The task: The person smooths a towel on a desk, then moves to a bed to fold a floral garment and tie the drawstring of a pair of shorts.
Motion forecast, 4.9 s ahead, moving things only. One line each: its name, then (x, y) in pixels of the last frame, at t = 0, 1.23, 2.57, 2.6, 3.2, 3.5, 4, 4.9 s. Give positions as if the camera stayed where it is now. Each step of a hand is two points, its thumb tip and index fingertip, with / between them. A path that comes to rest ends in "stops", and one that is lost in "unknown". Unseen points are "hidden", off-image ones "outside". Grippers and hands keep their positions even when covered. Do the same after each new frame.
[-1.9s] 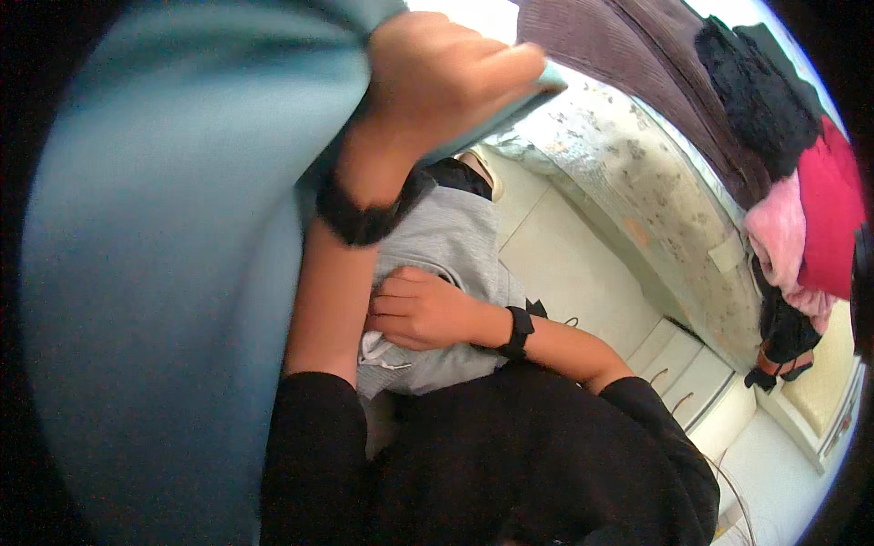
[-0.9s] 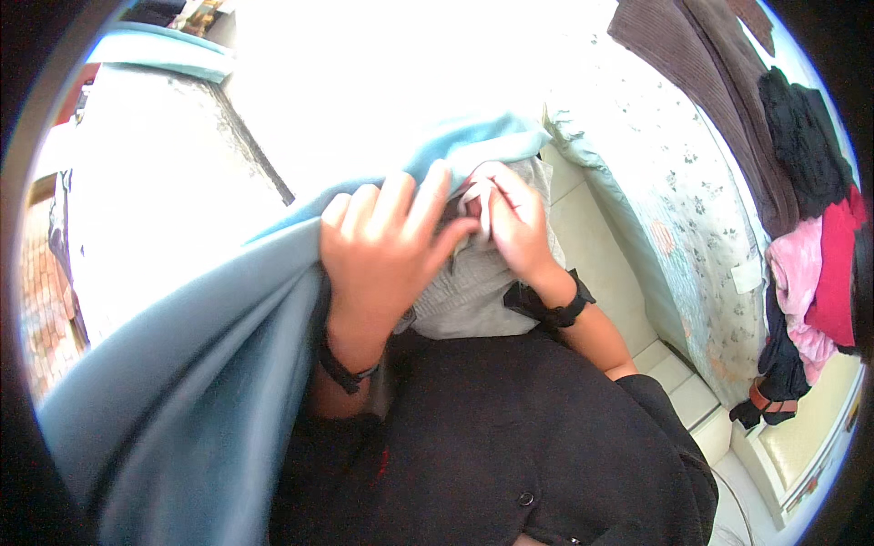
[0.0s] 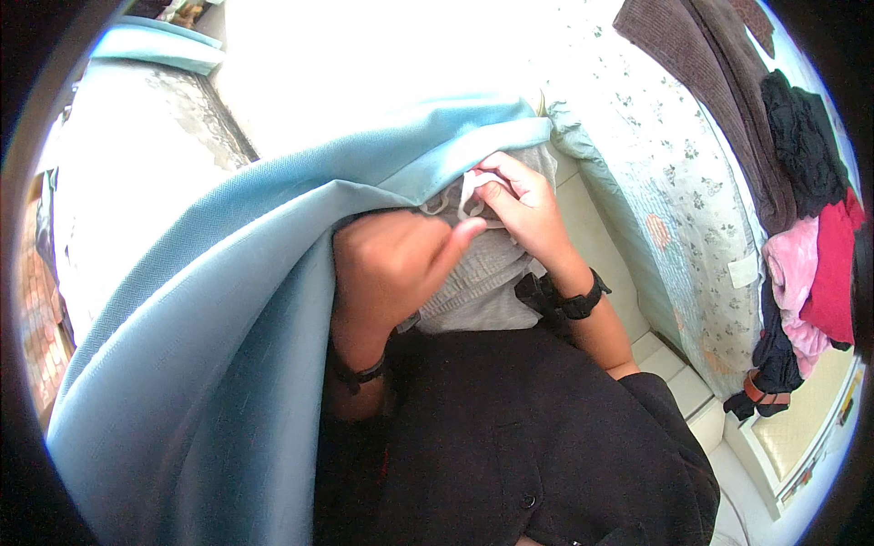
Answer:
light blue curtain: (246, 307) (280, 258) stops
gray drawstring shorts: (478, 270) (474, 263) (485, 265) (484, 266) (484, 260) (489, 263) (497, 262) (490, 269)
left hand: (464, 226)/(440, 228) (461, 179)/(455, 170) (478, 207)/(480, 196) (474, 208)/(479, 198) (454, 199)/(462, 195) (481, 202)/(485, 186) (486, 245)/(496, 223) (481, 225)/(497, 184)
right hand: (481, 177)/(469, 174) (498, 202)/(499, 190) (510, 189)/(508, 178) (521, 185)/(517, 174) (512, 224)/(513, 219) (516, 205)/(512, 200) (569, 172)/(557, 143) (503, 231)/(494, 238)

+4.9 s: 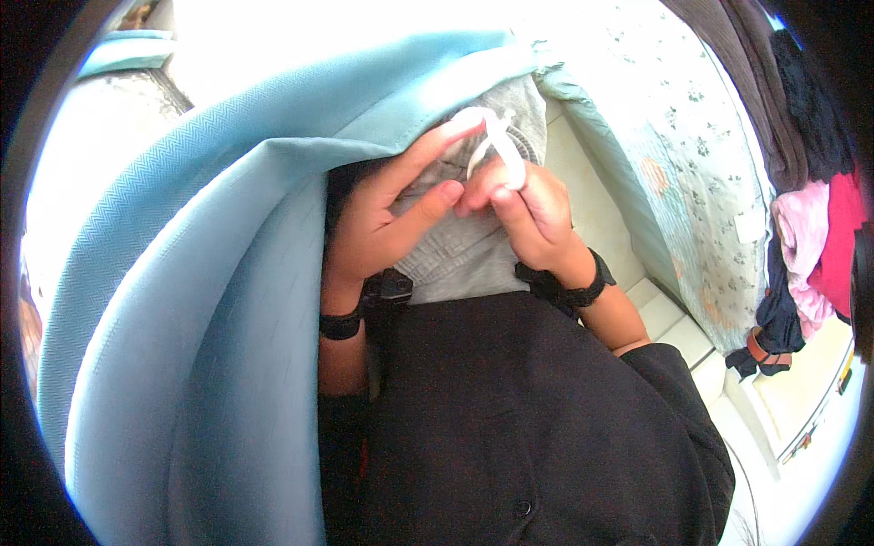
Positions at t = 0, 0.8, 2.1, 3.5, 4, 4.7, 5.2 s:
left hand: (455, 180)/(471, 127) (459, 167)/(465, 129) (465, 174)/(472, 119) (472, 176)/(468, 119) (472, 177)/(459, 147) (456, 164)/(452, 140) (429, 152)/(432, 153)
right hand: (484, 184)/(473, 194) (542, 119)/(508, 118) (469, 174)/(486, 139) (533, 132)/(489, 140) (597, 122)/(554, 128) (634, 136)/(610, 148) (617, 133)/(602, 136)

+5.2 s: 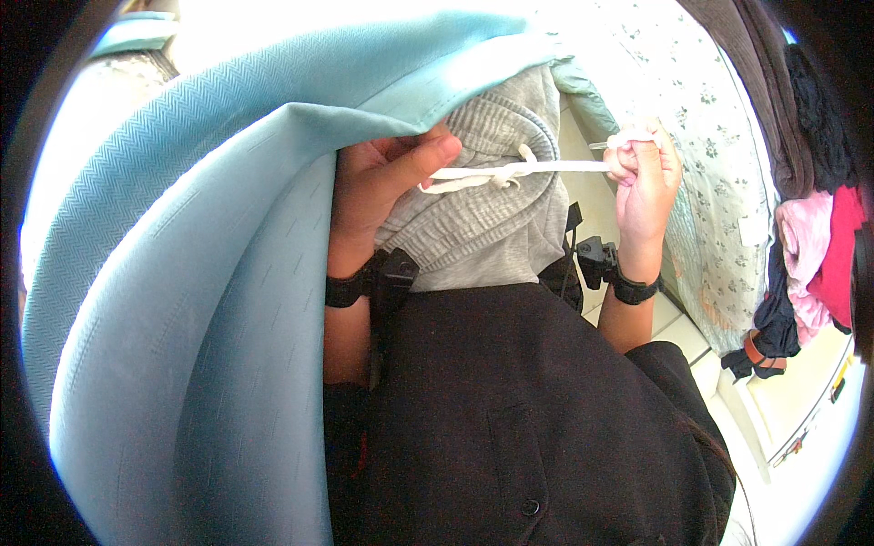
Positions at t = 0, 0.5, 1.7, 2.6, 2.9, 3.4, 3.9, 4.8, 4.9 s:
gray drawstring shorts: (489, 202) (488, 203) (493, 202) (503, 209) (499, 226) (496, 219) (493, 214) stops
left hand: (447, 133)/(450, 134) (440, 121)/(437, 146) (436, 170)/(435, 146) (486, 202)/(473, 190) (504, 214)/(492, 197) (491, 189)/(499, 178) (492, 171)/(509, 157) (522, 228)/(528, 214) (520, 229)/(527, 216)
right hand: (635, 129)/(620, 130) (635, 136)/(625, 146) (617, 119)/(617, 92) (580, 189)/(578, 177) (543, 200)/(538, 188) (536, 149)/(518, 124) (532, 149)/(517, 127) (531, 133)/(517, 110) (532, 131)/(517, 109)

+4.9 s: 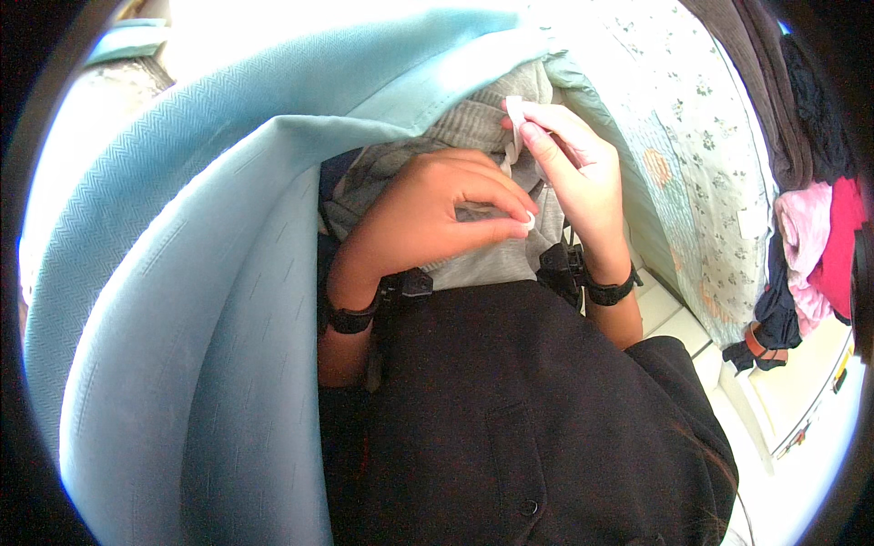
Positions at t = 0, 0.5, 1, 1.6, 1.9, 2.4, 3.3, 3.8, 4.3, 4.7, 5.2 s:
left hand: (516, 227)/(523, 213) (491, 166)/(502, 149) (494, 161)/(478, 131) (496, 154)/(492, 132) (497, 159)/(493, 135) (503, 172)/(491, 140) (499, 163)/(509, 140) (501, 168)/(506, 152) (505, 170)/(511, 131) (500, 165)/(495, 138) (485, 183)/(488, 164)
right hand: (526, 126)/(510, 103) (526, 138)/(507, 121) (518, 146)/(514, 128) (516, 145)/(512, 136) (527, 135)/(521, 130) (520, 134)/(519, 130) (518, 128)/(519, 124) (514, 134)/(516, 126) (509, 138)/(517, 128) (510, 153)/(516, 143) (500, 170)/(512, 159)

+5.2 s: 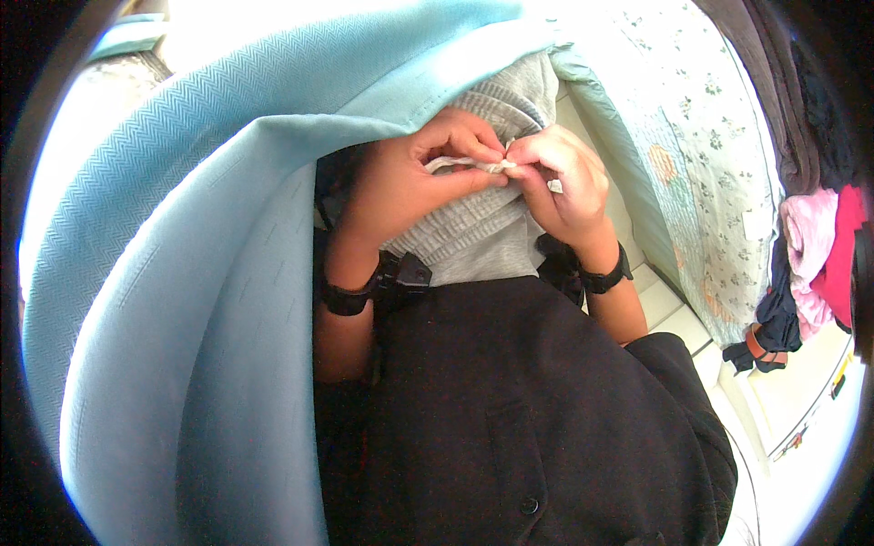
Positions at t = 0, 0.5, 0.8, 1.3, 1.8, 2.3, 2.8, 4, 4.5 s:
gray drawstring shorts: (485, 212) (479, 208) (476, 212) (492, 210) (503, 223) (495, 213) (490, 208) (488, 203) (494, 189)
left hand: (488, 179)/(490, 160) (478, 149)/(493, 119) (479, 154)/(492, 115) (476, 158)/(502, 145) (500, 151)/(548, 139) (496, 121)/(534, 115) (502, 164)/(520, 145) (490, 158)/(506, 130) (486, 158)/(499, 139)
right hand: (503, 166)/(515, 155) (503, 168)/(515, 154) (507, 165)/(518, 149) (514, 163)/(522, 147) (536, 200)/(544, 184) (515, 217)/(510, 195) (513, 201)/(522, 190) (508, 195)/(533, 181) (498, 191)/(536, 188)

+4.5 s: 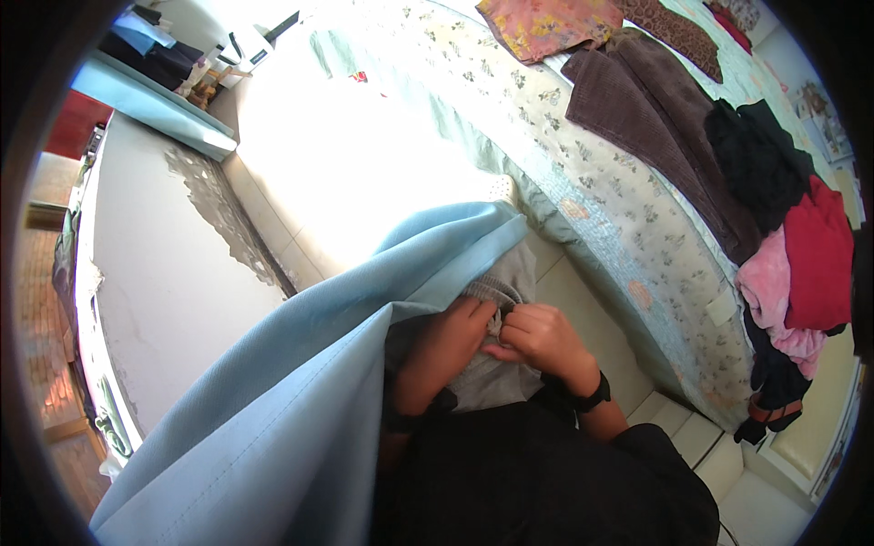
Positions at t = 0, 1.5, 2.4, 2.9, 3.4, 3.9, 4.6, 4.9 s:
left hand: (483, 321)/(491, 307) (481, 318)/(483, 312) (497, 303)/(480, 312) (494, 299)/(479, 314) (494, 298)/(477, 309) (486, 304)/(477, 312) (483, 324)/(474, 317) (455, 326)/(461, 327)
right hand: (492, 342)/(516, 337) (522, 304)/(548, 327) (494, 361)/(525, 373) (466, 394)/(498, 401) (451, 395)/(482, 395) (512, 292)/(520, 285) (493, 323)/(493, 309) (496, 303)/(479, 292)

